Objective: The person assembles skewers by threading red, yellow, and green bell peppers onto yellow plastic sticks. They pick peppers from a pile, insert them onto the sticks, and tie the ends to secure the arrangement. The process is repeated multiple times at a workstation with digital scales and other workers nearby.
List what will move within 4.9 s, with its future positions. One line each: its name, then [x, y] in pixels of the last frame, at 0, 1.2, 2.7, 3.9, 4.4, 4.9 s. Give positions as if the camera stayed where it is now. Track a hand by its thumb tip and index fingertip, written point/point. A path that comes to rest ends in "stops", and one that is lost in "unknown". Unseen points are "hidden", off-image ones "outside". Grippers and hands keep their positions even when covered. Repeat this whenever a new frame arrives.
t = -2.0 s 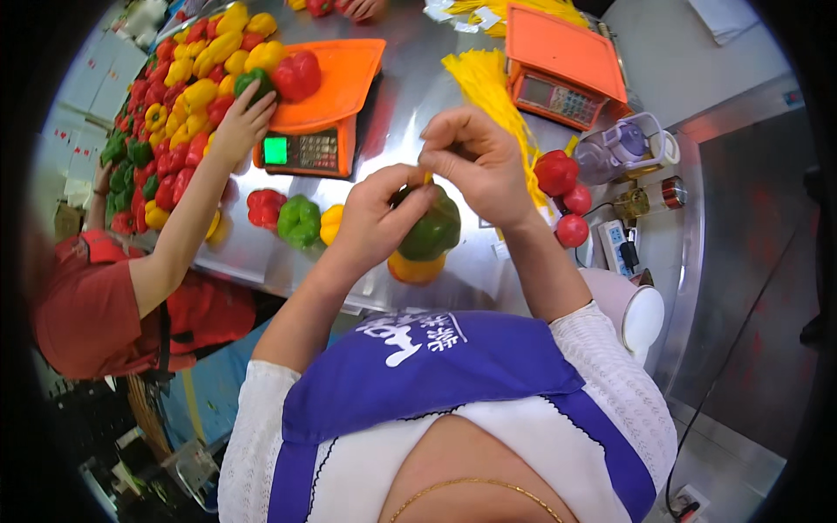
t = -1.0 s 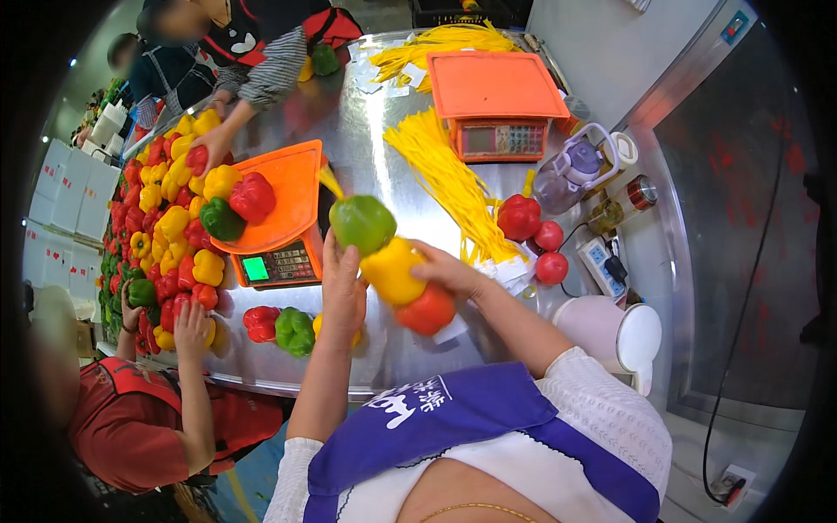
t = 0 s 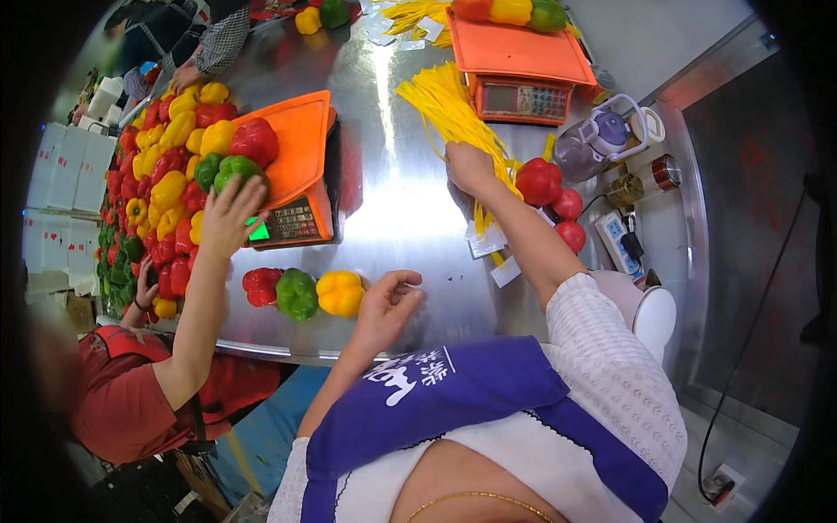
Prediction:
yellow mesh net bag with white label: hidden [399, 287] [376, 320] [391, 316] [398, 304] [396, 311]
left hand: [419, 293]/[419, 281] [373, 351]/[366, 344] [354, 290]/[356, 291] [364, 299]/[367, 298] stops
right hand: [454, 163]/[456, 158] [416, 228]/[410, 213] [383, 270]/[384, 270] [393, 254]/[388, 260] [397, 246]/[390, 252] [395, 259]/[389, 260]

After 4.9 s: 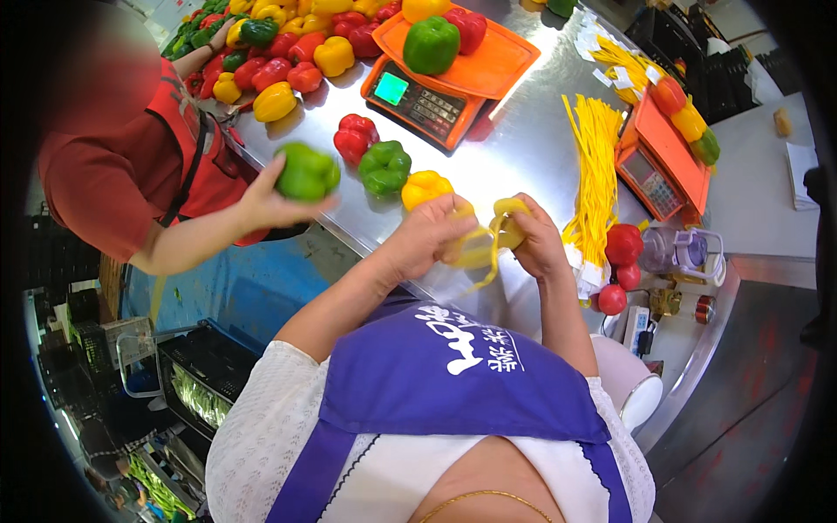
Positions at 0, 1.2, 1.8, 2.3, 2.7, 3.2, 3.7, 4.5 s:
yellow mesh net bag with white label: [481, 246] [436, 116] [432, 204] [453, 222] [449, 221] [356, 129] [365, 147] [389, 158]
yellow bell pepper: [425, 191] [425, 191] [427, 192] [449, 216] [446, 218] [349, 118] [360, 134] [383, 151]
left hand: [472, 215]/[474, 214] [419, 128]/[416, 118] [405, 206]/[404, 189] [421, 211]/[422, 205] [419, 211]/[426, 212] [323, 116]/[334, 115] [334, 138]/[343, 140] [356, 138]/[357, 146]
right hand: [512, 206]/[506, 203] [473, 112]/[461, 108] [457, 188]/[454, 186] [478, 209]/[469, 204] [474, 202]/[463, 201] [373, 100]/[369, 104] [378, 116]/[378, 123] [398, 130]/[400, 133]

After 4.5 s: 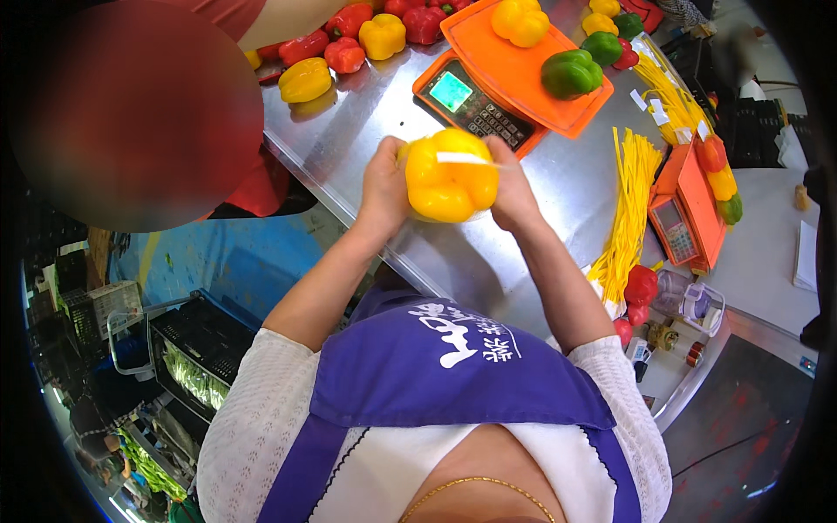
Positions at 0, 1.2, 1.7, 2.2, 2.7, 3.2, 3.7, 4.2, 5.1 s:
yellow mesh net bag with white label: [449, 178] [445, 198] [447, 211] [558, 240] [601, 316] [600, 315] [587, 346] [688, 283] [621, 207]
yellow bell pepper: [450, 175] [450, 196] [450, 211] [592, 281] [589, 346] [596, 371] [585, 373] [550, 349] [602, 204]
red bell pepper: hidden hidden hidden [547, 228] [596, 323] [587, 333] hidden hidden [615, 206]
green bell pepper: hidden [417, 175] [461, 186] [525, 206] [637, 320] [621, 316] [597, 351] [621, 290] [643, 205]
left hand: [415, 149]/[413, 157] [410, 172]/[408, 180] [410, 174]/[407, 183] [528, 171]/[533, 184] [641, 303]/[645, 291] [600, 282]/[621, 269] [615, 322]/[625, 317] [655, 339]/[674, 325] [485, 207]/[478, 194]
right hand: [464, 149]/[462, 150] [460, 159]/[461, 166] [461, 180]/[454, 186] [577, 191]/[567, 193] [684, 255]/[679, 259] [651, 291]/[662, 295] [671, 344]/[706, 307] [675, 259]/[660, 257] [684, 161]/[667, 171]

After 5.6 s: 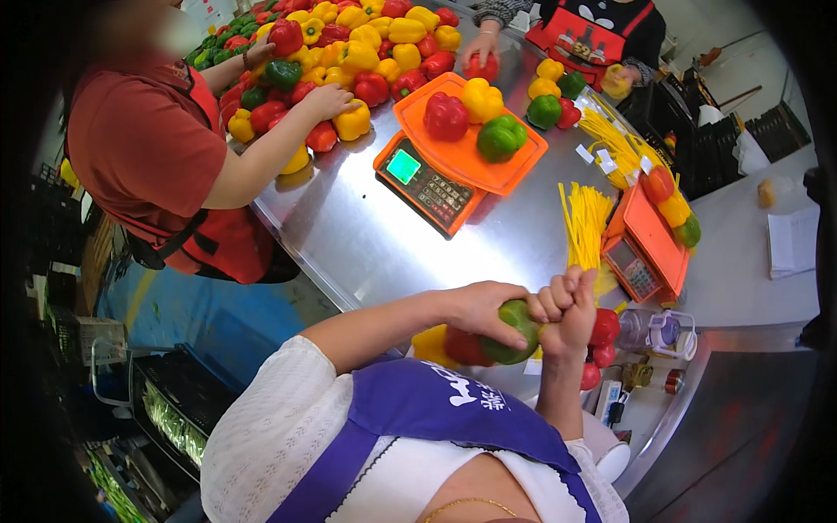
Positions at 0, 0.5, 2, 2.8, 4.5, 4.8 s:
yellow mesh net bag with white label: [471, 343] [468, 342] [469, 312] [466, 343] [459, 344] [458, 343]
yellow bell pepper: [432, 345] [423, 350] [427, 324] [424, 332] [420, 329] [418, 330]
red bell pepper: [466, 346] [465, 345] [469, 312] [466, 343] [459, 344] [458, 343]
green bell pepper: [513, 332] [507, 330] [505, 299] [506, 349] [497, 354] [497, 352]
yellow bell pepper: [481, 99] [481, 99] [493, 102] [521, 267] [590, 295] [590, 295]
green bell pepper: [501, 139] [501, 139] [501, 139] [501, 139] [553, 232] [553, 232]
left hand: [516, 348]/[532, 305] [496, 340]/[497, 329] [490, 120]/[506, 90] [509, 297]/[537, 270] [566, 210]/[567, 214] [487, 209]/[504, 212]
right hand: [597, 270]/[574, 288] [579, 290]/[563, 296] [544, 248]/[543, 250] [566, 324]/[550, 328] [552, 331]/[541, 333] [552, 326]/[541, 330]

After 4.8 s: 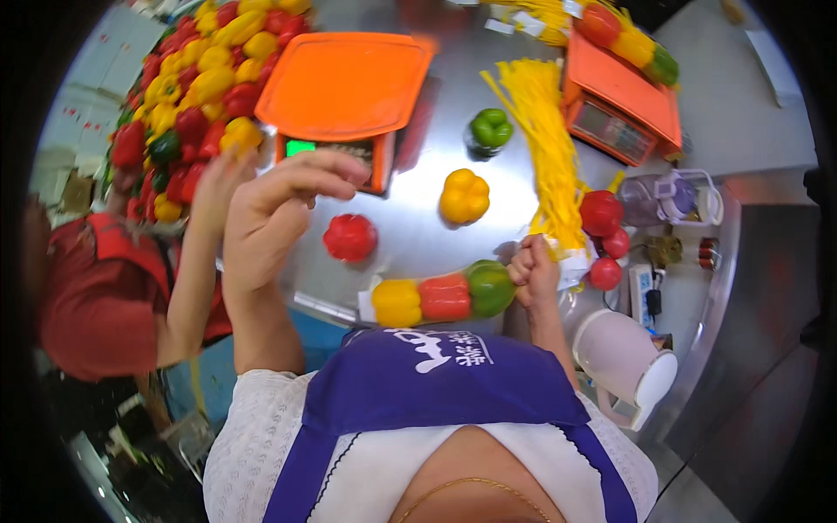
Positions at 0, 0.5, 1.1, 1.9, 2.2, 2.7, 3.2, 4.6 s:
yellow mesh net bag with white label: [443, 297] [448, 292] [472, 314] [455, 329] [432, 313] [446, 317] [451, 316] [455, 313]
yellow bell pepper: [396, 302] [400, 300] [435, 322] [440, 354] [398, 337] [403, 347] hidden hidden
red bell pepper: [443, 297] [448, 292] [463, 316] [446, 341] hidden hidden hidden hidden
green bell pepper: [489, 288] [492, 282] [504, 303] [468, 313] [446, 304] [453, 312] stops
red bell pepper: [351, 238] [351, 238] [479, 200] [466, 198] stops
left hand: [316, 199]/[347, 183] [276, 285]/[247, 256] [486, 231]/[478, 166] [484, 273]/[500, 247] [463, 270]/[476, 253] [467, 292]/[473, 280] [470, 292]/[476, 282] [469, 287]/[469, 281]
right hand: [540, 236]/[528, 245] [542, 228]/[529, 238] [607, 223]/[569, 245] [503, 281]/[501, 249] [543, 240]/[497, 256] [500, 278]/[488, 266] [505, 281]/[494, 251] [493, 288]/[490, 254]

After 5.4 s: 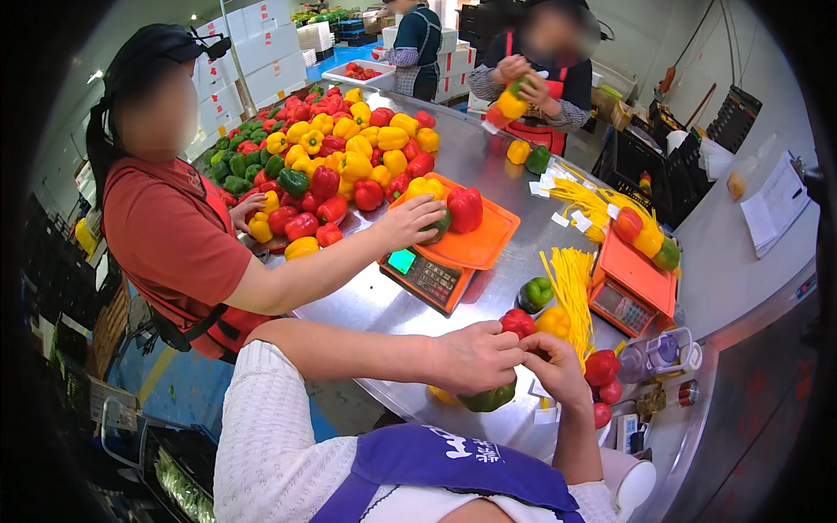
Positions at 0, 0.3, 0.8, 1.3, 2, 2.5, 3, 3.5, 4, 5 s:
yellow mesh net bag with white label: [476, 395] [468, 379] [467, 371] [467, 380] [474, 371] [471, 370] [477, 373] [486, 372] [520, 323] [658, 275]
yellow bell pepper: [443, 394] [444, 385] [452, 389] [446, 388] [444, 386] [442, 381] [444, 385] [451, 390] [509, 346] [640, 256]
red bell pepper: hidden [457, 383] [463, 379] [457, 384] [459, 380] [456, 376] [461, 379] hidden hidden [660, 277]
green bell pepper: [488, 394] [485, 372] [478, 358] [480, 376] [487, 364] [483, 363] [491, 365] [496, 364] [524, 313] [675, 290]
left hand: [492, 380]/[497, 371] [499, 359]/[492, 360] [493, 342]/[488, 346] [485, 361]/[485, 353] [495, 341]/[500, 336] [492, 340]/[497, 335] [498, 346]/[498, 340] [507, 349]/[506, 343] [475, 346]/[478, 316] [481, 378]/[485, 373]
right hand: [519, 357]/[519, 350] [519, 363]/[520, 359] [488, 365]/[489, 353] [494, 358]/[500, 350] [507, 343]/[506, 338] [504, 342]/[506, 338] [517, 332]/[522, 329] [524, 337]/[522, 326] [550, 290]/[546, 283] [685, 282]/[689, 276]

